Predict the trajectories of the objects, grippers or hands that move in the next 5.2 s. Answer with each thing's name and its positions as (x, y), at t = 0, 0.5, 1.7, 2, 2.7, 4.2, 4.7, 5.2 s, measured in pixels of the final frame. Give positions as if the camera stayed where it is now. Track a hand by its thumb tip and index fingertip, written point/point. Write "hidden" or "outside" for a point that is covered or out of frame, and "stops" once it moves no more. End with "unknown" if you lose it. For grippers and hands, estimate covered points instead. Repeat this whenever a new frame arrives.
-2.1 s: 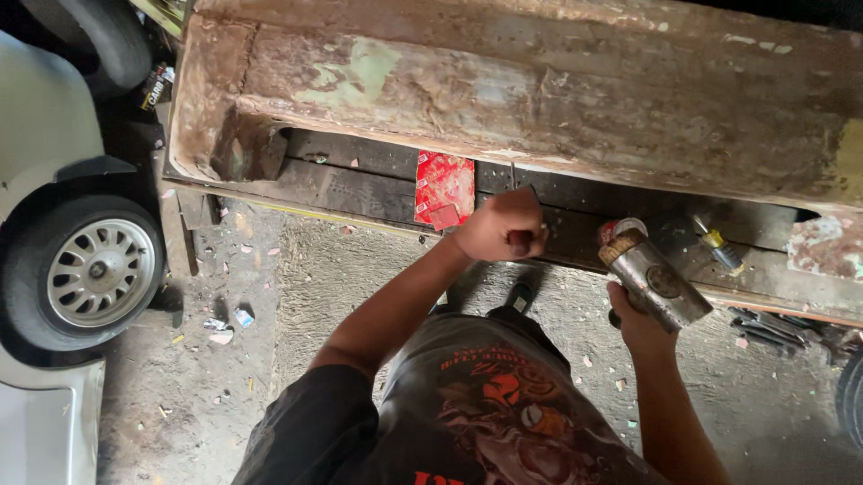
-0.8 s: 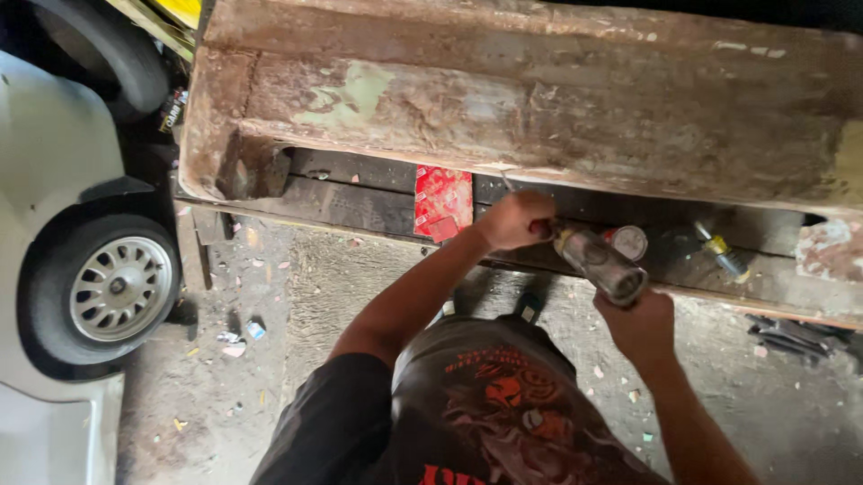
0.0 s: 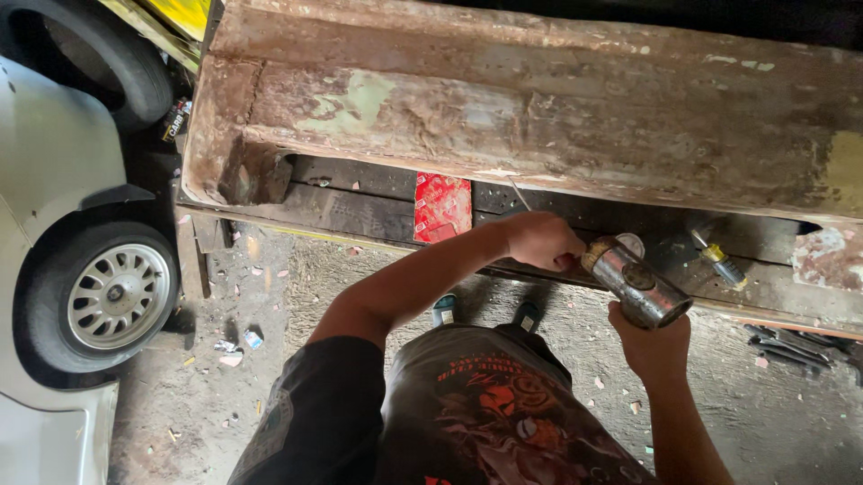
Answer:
steel-headed hammer with black grip: (638, 287) (652, 306) (648, 287) (650, 277) (648, 266) (642, 276) (676, 280) (692, 289)
red-handled screwdriver: (537, 222) (552, 218) (559, 205) (561, 200) (529, 210) (534, 200) (558, 211) (557, 211)
left hand: (565, 265)/(564, 258) (582, 261)/(600, 246) (612, 225)/(607, 209) (614, 220)/(606, 201) (576, 228)/(570, 216) (603, 205)/(591, 215) (614, 237)/(611, 219) (615, 238)/(608, 222)
right hand: (611, 307)/(628, 298) (620, 317)/(627, 324) (620, 295)/(625, 303) (618, 286)/(623, 297) (617, 275)/(620, 288) (616, 290)/(619, 298) (640, 286)/(645, 297) (654, 293)/(658, 306)

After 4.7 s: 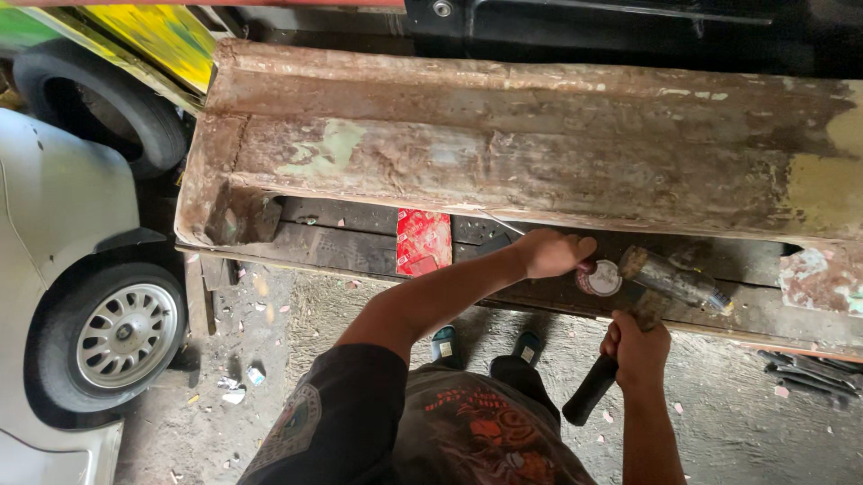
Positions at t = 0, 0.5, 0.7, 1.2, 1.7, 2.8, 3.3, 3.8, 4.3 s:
steel-headed hammer with black grip: (650, 304) (666, 314) (645, 312) (647, 307) (647, 307) (644, 285) (653, 276) (648, 282) (578, 302)
red-handled screwdriver: (531, 240) (530, 240) (531, 238) (524, 243) (527, 252) (494, 250) stops
left hand: (587, 264)/(583, 246) (588, 265)/(580, 249) (587, 254)/(573, 244) (579, 274)/(570, 254) (575, 290)/(575, 270) (536, 287)/(521, 274) (520, 273)/(504, 275) (512, 286)/(507, 280) (514, 279)/(517, 265)
right hand: (615, 312)/(620, 322) (630, 319)/(634, 332) (607, 323)/(608, 332) (611, 317)/(614, 327) (614, 319)/(616, 328) (615, 303)/(619, 312) (622, 294)/(628, 299) (617, 304)/(624, 309) (579, 325)/(593, 305)

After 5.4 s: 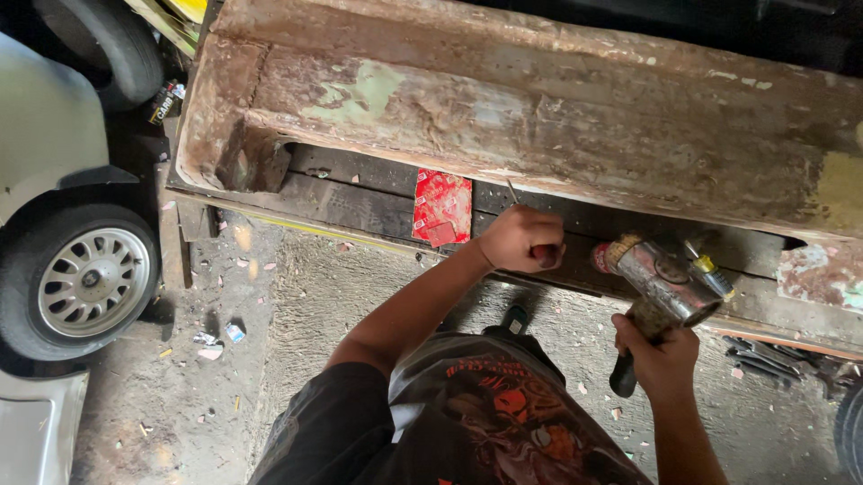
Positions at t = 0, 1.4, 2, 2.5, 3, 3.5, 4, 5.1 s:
steel-headed hammer with black grip: (658, 296) (639, 286) (638, 288) (658, 285) (655, 274) (640, 261) (656, 267) (572, 313)
left hand: (558, 256)/(549, 250) (547, 250)/(540, 241) (551, 253)/(543, 244) (549, 247)/(539, 240) (554, 237)/(544, 230) (556, 245)/(549, 236) (549, 250)/(538, 238) (526, 256)/(535, 248)
right hand: (619, 322)/(623, 324) (605, 316)/(617, 312) (607, 318)/(617, 308) (623, 311)/(630, 321) (624, 312)/(632, 308) (615, 303)/(622, 320) (629, 307)/(641, 334) (577, 328)/(587, 312)

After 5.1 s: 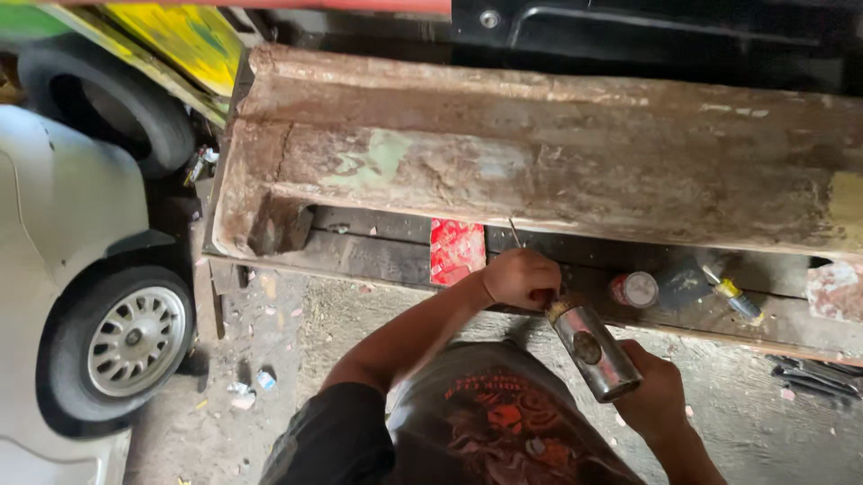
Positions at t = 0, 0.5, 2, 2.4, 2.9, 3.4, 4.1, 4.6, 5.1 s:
steel-headed hammer with black grip: (593, 350) (593, 334) (663, 353) (643, 318) (651, 319) (619, 307) (660, 318) (616, 304) (664, 326)
red-handled screwdriver: (525, 259) (522, 256) (532, 252) (530, 253) (536, 251) (532, 252) (542, 253) (534, 247) (543, 256)
left hand: (542, 296)/(550, 288) (546, 296)/(546, 284) (568, 284)/(562, 276) (566, 279)/(561, 270) (575, 286)/(567, 276) (583, 276)/(577, 270) (585, 287)/(577, 277) (583, 281)/(578, 268) (582, 294)/(577, 283)
right hand: (601, 365)/(609, 348) (596, 362)/(608, 344) (630, 362)/(641, 347) (623, 351)/(628, 366) (630, 349)/(635, 361) (614, 346)/(625, 356) (631, 345)/(631, 358) (607, 349)/(618, 346) (632, 351)/(638, 355)

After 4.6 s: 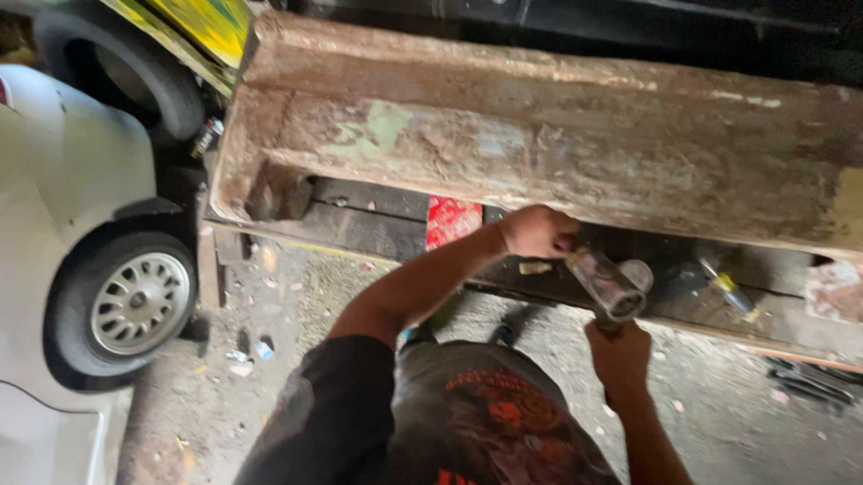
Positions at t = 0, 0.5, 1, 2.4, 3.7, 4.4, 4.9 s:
steel-headed hammer with black grip: (605, 288) (650, 311) (653, 311) (635, 325) (697, 342) (694, 345) (592, 331)
red-handled screwdriver: (526, 226) (534, 235) (533, 240) (529, 251) (553, 254) (552, 251) (544, 242)
left hand: (572, 263)/(569, 249) (570, 275)/(566, 264) (569, 282)/(567, 268) (547, 300)/(554, 287) (578, 300)/(578, 288) (582, 302)/(580, 287) (572, 291)/(575, 279)
right hand: (593, 332)/(604, 330) (616, 334)/(622, 339) (619, 333)/(634, 329) (602, 344)/(617, 342) (648, 356)/(661, 353) (648, 362)/(662, 358) (608, 362)/(612, 344)

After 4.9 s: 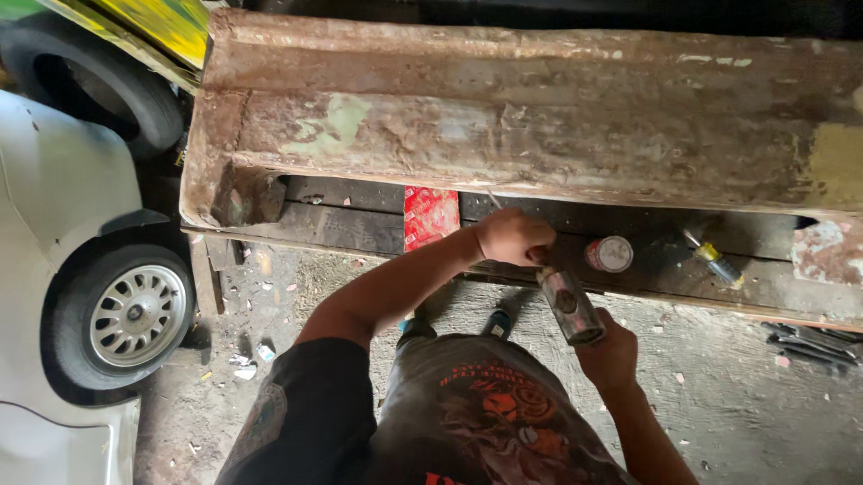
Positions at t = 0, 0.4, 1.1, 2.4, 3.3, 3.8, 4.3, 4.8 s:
steel-headed hammer with black grip: (569, 307) (627, 315) (644, 349) (600, 310) (654, 308) (652, 321) (658, 317) (660, 313)
red-handled screwdriver: (511, 221) (521, 231) (523, 227) (524, 221) (523, 231) (516, 247) (523, 238) (530, 235)
left hand: (543, 268)/(545, 255) (552, 272)/(553, 262) (555, 265)/(557, 254) (551, 250)/(552, 241) (554, 271)/(550, 262) (536, 265)/(535, 259) (545, 285)/(554, 270) (551, 283)/(560, 267)
right hand: (586, 336)/(590, 318) (600, 328)/(615, 317) (601, 332)/(614, 320) (602, 321)/(614, 300) (622, 331)/(641, 319) stops

